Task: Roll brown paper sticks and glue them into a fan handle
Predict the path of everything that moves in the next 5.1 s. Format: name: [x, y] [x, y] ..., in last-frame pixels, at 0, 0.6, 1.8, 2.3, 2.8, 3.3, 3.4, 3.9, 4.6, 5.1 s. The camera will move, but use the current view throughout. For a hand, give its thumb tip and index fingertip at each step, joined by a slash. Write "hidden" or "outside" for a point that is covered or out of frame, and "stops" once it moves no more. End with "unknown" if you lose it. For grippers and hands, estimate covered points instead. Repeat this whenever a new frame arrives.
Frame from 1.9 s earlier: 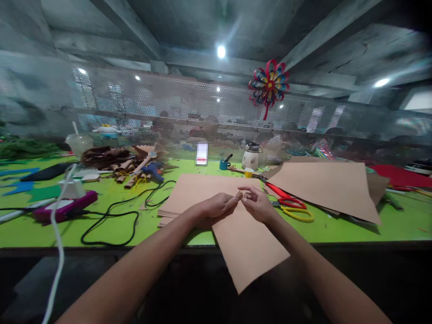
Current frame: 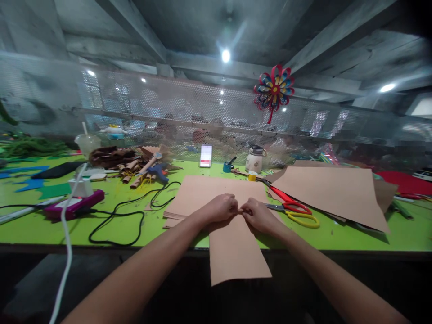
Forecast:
brown paper strip with folded end: [237, 247] [235, 242] [236, 243] [235, 245] [233, 245] [232, 245] [232, 246] [234, 247] [238, 234] [238, 245]
left hand: [240, 211]/[235, 213] [233, 211]/[231, 212] [229, 211]/[228, 212] [226, 213]/[224, 216] [222, 212]/[221, 214] [219, 214]/[217, 215] [219, 213]/[217, 216] [218, 216]/[219, 218] [229, 200]/[218, 209] [238, 201]/[223, 208]

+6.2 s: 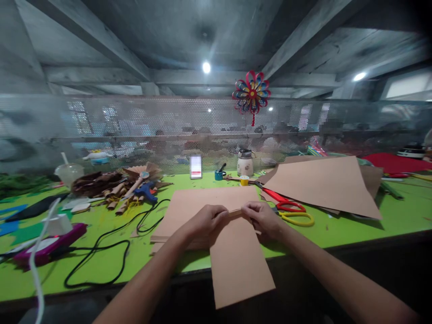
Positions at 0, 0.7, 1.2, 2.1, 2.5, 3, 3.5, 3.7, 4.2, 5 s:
brown paper strip with folded end: [239, 255] [243, 259] [246, 257] [237, 259] [233, 259] [231, 259] [234, 260] [235, 260] [243, 256] [252, 257]
left hand: [229, 214]/[225, 225] [232, 220]/[233, 225] [235, 220]/[237, 224] [235, 217]/[233, 222] [233, 217]/[231, 222] [233, 218]/[231, 225] [234, 220]/[234, 226] [234, 220]/[236, 225] [231, 219]/[231, 226] [226, 227]/[222, 233]
right hand: [241, 208]/[246, 217] [241, 211]/[240, 213] [243, 211]/[243, 217] [239, 216]/[246, 220] [245, 221]/[250, 222] [236, 220]/[234, 216] [238, 216]/[240, 221] [238, 216]/[241, 219] [240, 214]/[241, 217] [240, 211]/[243, 215]

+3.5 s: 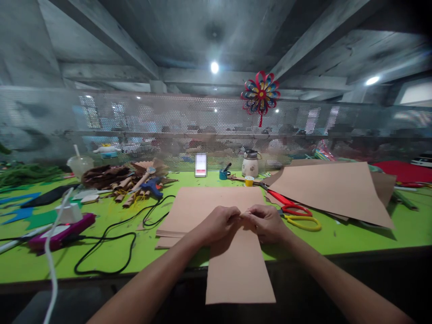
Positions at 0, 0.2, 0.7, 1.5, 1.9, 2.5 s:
brown paper strip with folded end: [238, 259] [239, 259] [247, 256] [257, 257] stops
left hand: [240, 220]/[239, 226] [240, 219]/[240, 224] [236, 218]/[236, 225] [231, 225]/[227, 231] [237, 227]/[232, 232] [235, 229]/[230, 228]

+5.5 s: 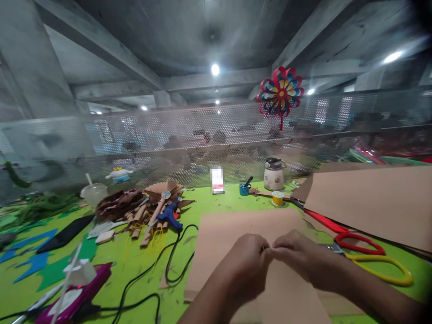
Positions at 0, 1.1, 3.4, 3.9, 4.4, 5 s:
brown paper strip with folded end: [289, 295] [287, 301] [289, 296] [297, 289] stops
left hand: [270, 255]/[269, 268] [272, 255]/[267, 260] [273, 241]/[273, 252] [274, 235]/[277, 237] unknown
right hand: [274, 253]/[284, 266] [284, 253]/[288, 259] unknown

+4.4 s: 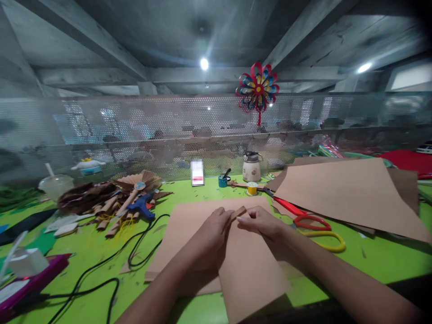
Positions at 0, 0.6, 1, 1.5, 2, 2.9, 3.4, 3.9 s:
right hand: [239, 220]/[241, 227] [240, 233]/[234, 231] [239, 232]/[234, 230] [239, 230]/[234, 230] [240, 228]/[234, 228] [242, 207]/[239, 221] [244, 203]/[238, 219] [238, 219]/[245, 226]

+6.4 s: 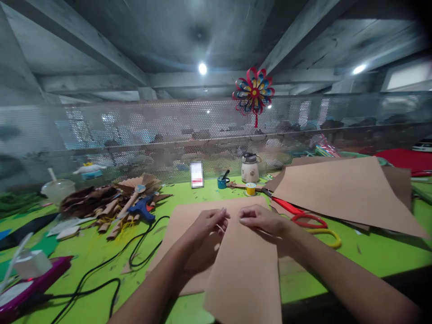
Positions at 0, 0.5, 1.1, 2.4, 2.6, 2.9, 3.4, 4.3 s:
brown paper strip with folded end: [246, 268] [236, 275] [227, 274] [240, 273] [240, 273] [243, 272] [243, 275] [246, 276]
right hand: [241, 224]/[241, 225] [236, 232]/[241, 236] [237, 236]/[240, 238] [239, 236]/[240, 242] [241, 238]/[241, 243] [243, 235]/[244, 239] [248, 237]/[250, 244] [253, 247]/[249, 246]

